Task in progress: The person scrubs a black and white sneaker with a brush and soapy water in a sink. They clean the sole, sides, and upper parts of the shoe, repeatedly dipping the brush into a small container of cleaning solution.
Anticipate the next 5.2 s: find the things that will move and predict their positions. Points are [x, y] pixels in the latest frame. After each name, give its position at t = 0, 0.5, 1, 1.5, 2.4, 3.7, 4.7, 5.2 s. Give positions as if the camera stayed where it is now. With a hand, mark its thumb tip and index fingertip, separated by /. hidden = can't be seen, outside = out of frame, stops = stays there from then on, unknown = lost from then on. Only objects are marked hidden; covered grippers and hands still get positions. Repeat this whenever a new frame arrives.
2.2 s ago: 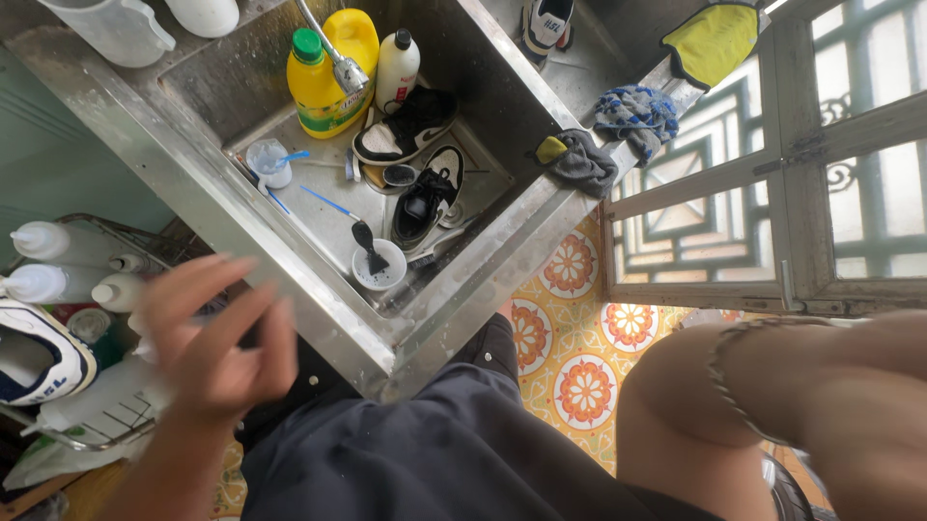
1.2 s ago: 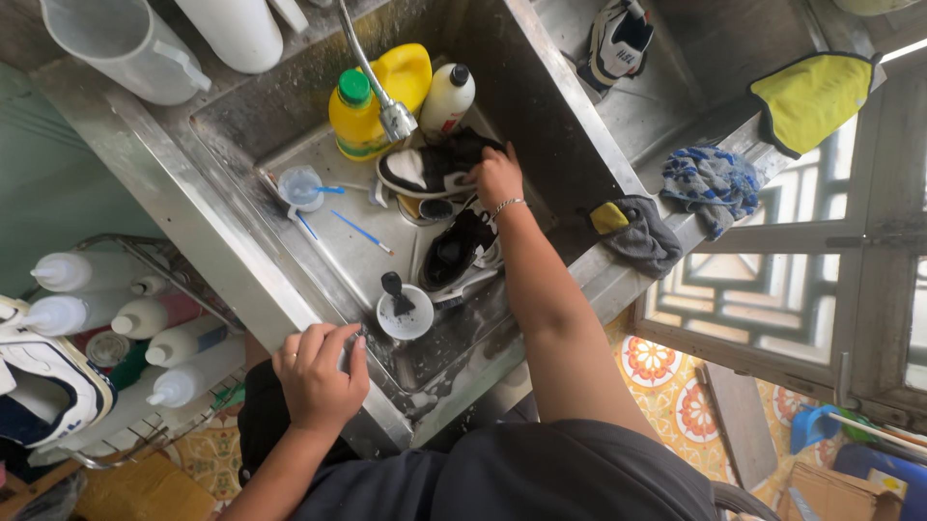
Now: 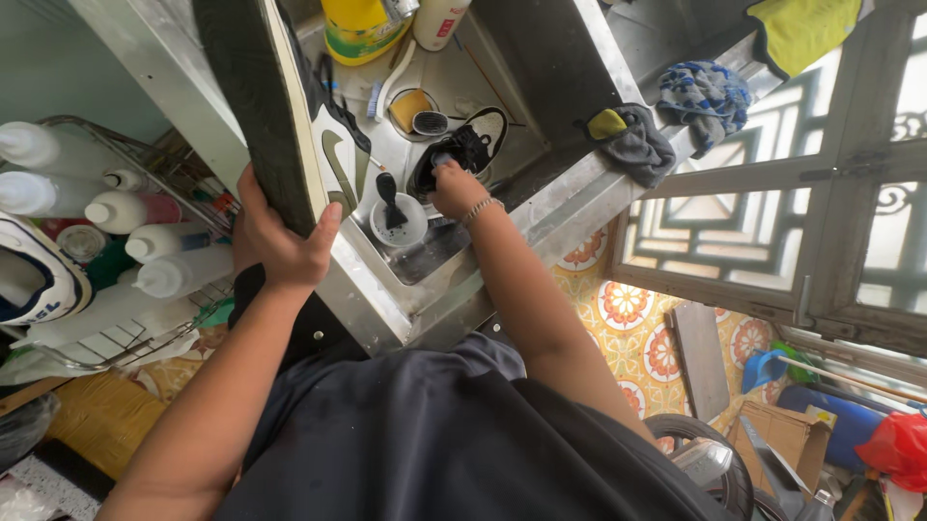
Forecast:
black and white sneaker with olive swoosh: [290, 109] [297, 105] [300, 109] [301, 119] [307, 94] [316, 112] [358, 116] [351, 112]
black and white sneaker: [461, 149] [465, 149] [469, 148] [481, 89] stops
white scrub brush with blue bristles: [384, 91] [384, 91] [384, 91] [384, 91] [384, 91] hidden [401, 218] hidden
black handled brush: [390, 201] [390, 201] [390, 201] [390, 201] [390, 201] [388, 208] [437, 166] [437, 166]
left hand: [336, 206]/[262, 150] [341, 201]/[273, 149] [334, 202]/[268, 151] [332, 203]/[267, 153] [338, 200]/[271, 147] [334, 198]/[273, 139] [354, 204]/[273, 146] [355, 203]/[282, 150]
right hand: [431, 197]/[435, 173] [417, 178]/[428, 182] [412, 182]/[433, 165] [436, 160]/[439, 149] [421, 125]/[400, 85] [371, 202]/[381, 174] [422, 236]/[418, 225] [382, 227]/[366, 217]

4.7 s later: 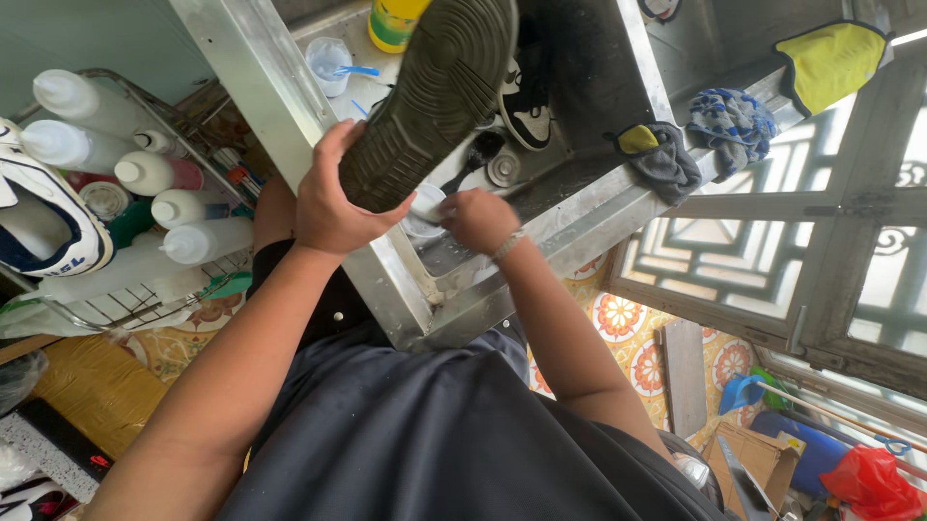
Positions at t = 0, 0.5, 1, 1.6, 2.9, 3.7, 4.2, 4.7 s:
black and white sneaker with olive swoosh: [430, 101] [422, 96] [429, 96] [466, 143] [454, 254] [453, 219] [447, 247] [463, 241]
white scrub brush with blue bristles: [429, 208] hidden hidden [574, 130] [511, 222] [469, 259] [481, 220] [514, 208]
left hand: [410, 188]/[346, 119] [410, 188]/[352, 125] [413, 190]/[357, 124] [436, 230]/[396, 169] [431, 211]/[473, 189] [416, 190]/[442, 191] [428, 193]/[450, 196] [427, 192]/[453, 204]
right hand: [450, 228]/[446, 217] [401, 215]/[386, 203] [418, 227]/[415, 223] [532, 177]/[549, 142] [487, 232]/[513, 190] [449, 276]/[470, 231] [471, 241]/[488, 192] [500, 217]/[511, 165]

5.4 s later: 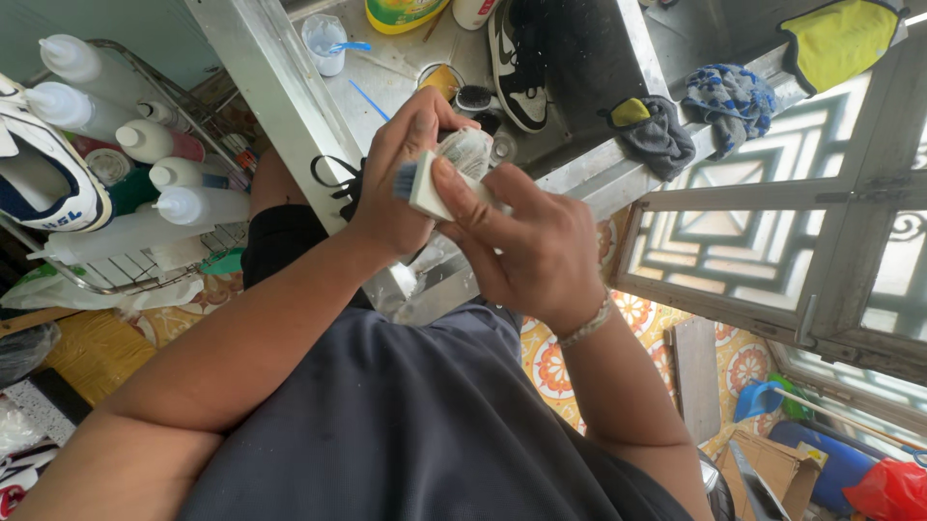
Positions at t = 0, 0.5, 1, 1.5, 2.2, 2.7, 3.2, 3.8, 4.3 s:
black and white sneaker with olive swoosh: [456, 159] [446, 154] [428, 156] [408, 150] [390, 152] [373, 153] [355, 191] [356, 227] [363, 251]
white scrub brush with blue bristles: [426, 185] [436, 189] [439, 175] [436, 160] [422, 169] [388, 203] [400, 212] [393, 210] [442, 205]
left hand: [425, 112]/[451, 145] [419, 110]/[428, 141] [416, 102]/[408, 132] [377, 87]/[403, 88] [344, 103]/[382, 106] [363, 132]/[351, 102] [329, 184]/[304, 152] [338, 233]/[297, 207] [332, 272]/[308, 251]
right hand: [473, 200]/[461, 150] [449, 231]/[454, 182] [453, 217]/[449, 174] [439, 196]/[443, 153] [431, 202]/[435, 156] [408, 247]/[411, 198] [414, 247]/[412, 198] [416, 257]/[416, 213] [444, 228]/[442, 218]

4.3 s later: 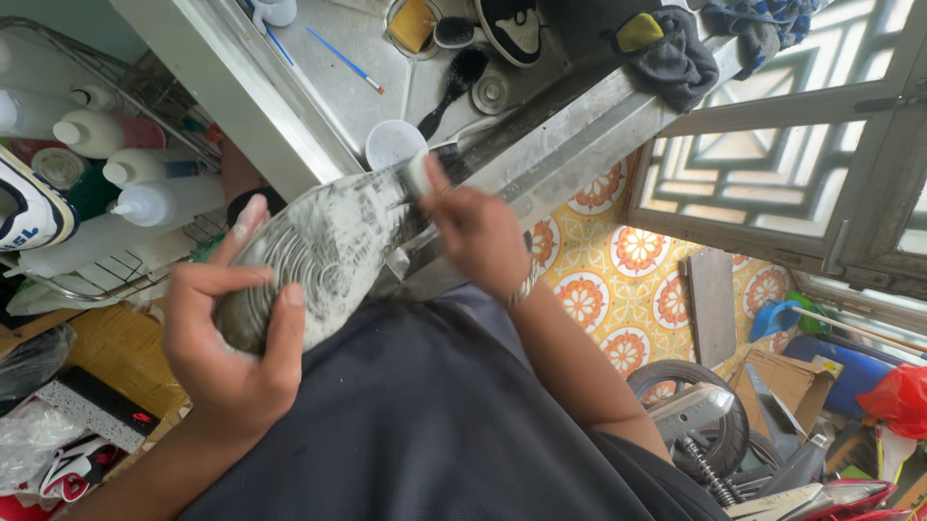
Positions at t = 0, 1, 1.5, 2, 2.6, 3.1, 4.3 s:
black and white sneaker with olive swoosh: [324, 253] [326, 265] [329, 265] [336, 268] [343, 268] [330, 277] [326, 266]
white scrub brush with blue bristles: [417, 178] [395, 211] [425, 202] [441, 209] [439, 178] [413, 199] [382, 197]
left hand: [293, 284]/[261, 264] [305, 310]/[315, 292] [297, 303]/[303, 277] [308, 309]/[318, 291] [318, 321]/[336, 305] [318, 322]/[333, 302] [306, 315]/[321, 300]
right hand: [422, 205]/[419, 193] [418, 254]/[412, 209] [442, 240]/[426, 219] [445, 233]/[436, 194] [445, 204]/[443, 167] [423, 227]/[423, 228] [407, 241]/[394, 190]

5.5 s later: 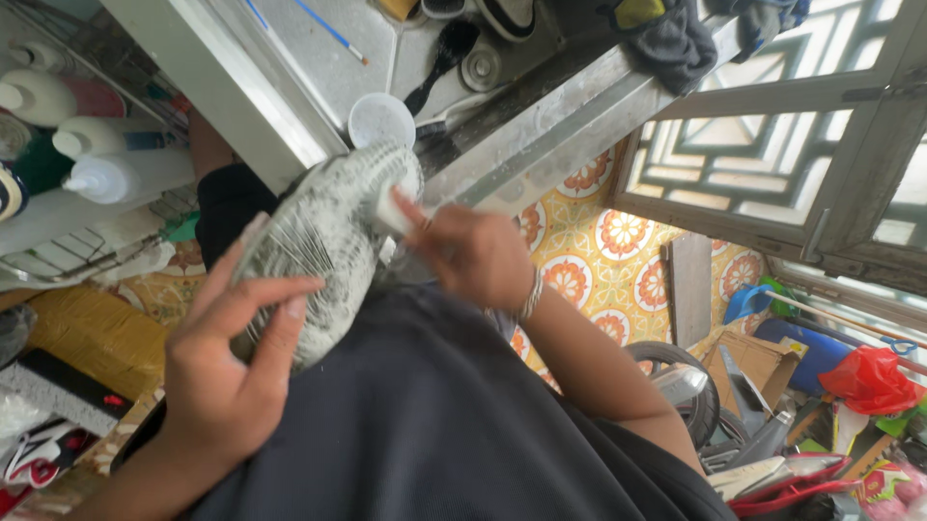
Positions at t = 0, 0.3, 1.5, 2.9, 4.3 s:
black and white sneaker with olive swoosh: [327, 253] [321, 250] [335, 260] [328, 251] [351, 247]
white scrub brush with blue bristles: [392, 211] [420, 186] [381, 179] [411, 161] [407, 212]
left hand: [298, 300]/[311, 281] [287, 294]/[302, 273] [324, 312]/[343, 294] [303, 303]/[322, 286] [327, 295]/[298, 217]
right hand: [421, 230]/[415, 205] [435, 222]/[422, 197] [397, 212]/[389, 202] [425, 203]/[413, 156] [417, 245]/[409, 190]

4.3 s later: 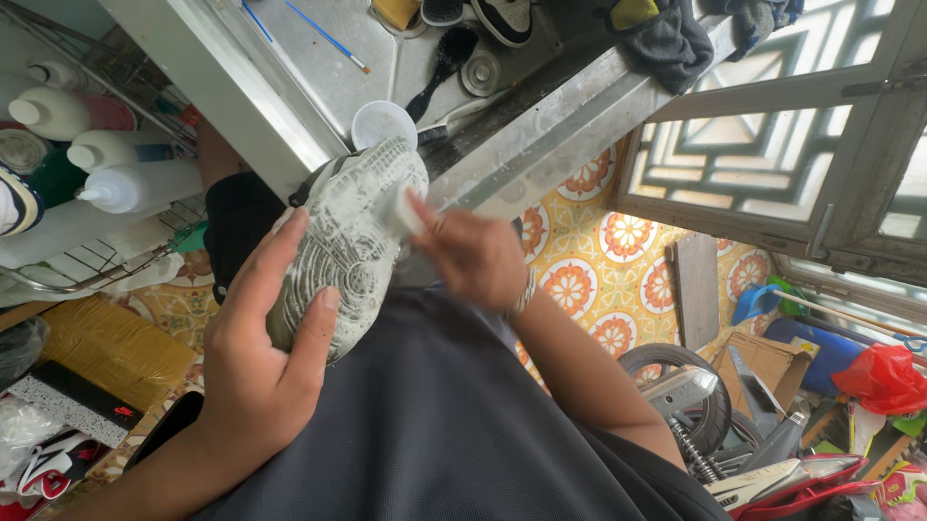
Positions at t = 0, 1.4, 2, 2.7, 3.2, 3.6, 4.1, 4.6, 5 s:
black and white sneaker with olive swoosh: [348, 246] [284, 97] [354, 148] [358, 159] [358, 149] [355, 154] [364, 154] [367, 158] [375, 152]
white scrub brush with blue bristles: [403, 211] hidden [435, 168] [434, 152] [396, 199] [440, 138] [402, 203] [403, 218] [422, 215]
left hand: [325, 294]/[295, 217] [267, 228]/[310, 178] [336, 230]/[356, 203] [345, 240]/[357, 215] [338, 236]/[350, 212] [344, 239]/[358, 217] [349, 240]/[370, 220] [354, 254]/[345, 215] [385, 239]/[357, 171]
right hand: [414, 243]/[405, 189] [380, 119]/[388, 114] [451, 199]/[449, 149] [443, 190]/[432, 141] [432, 228]/[418, 199] [451, 181]/[429, 134] [427, 230]/[415, 186] [423, 244]/[414, 197] [434, 248]/[426, 202]

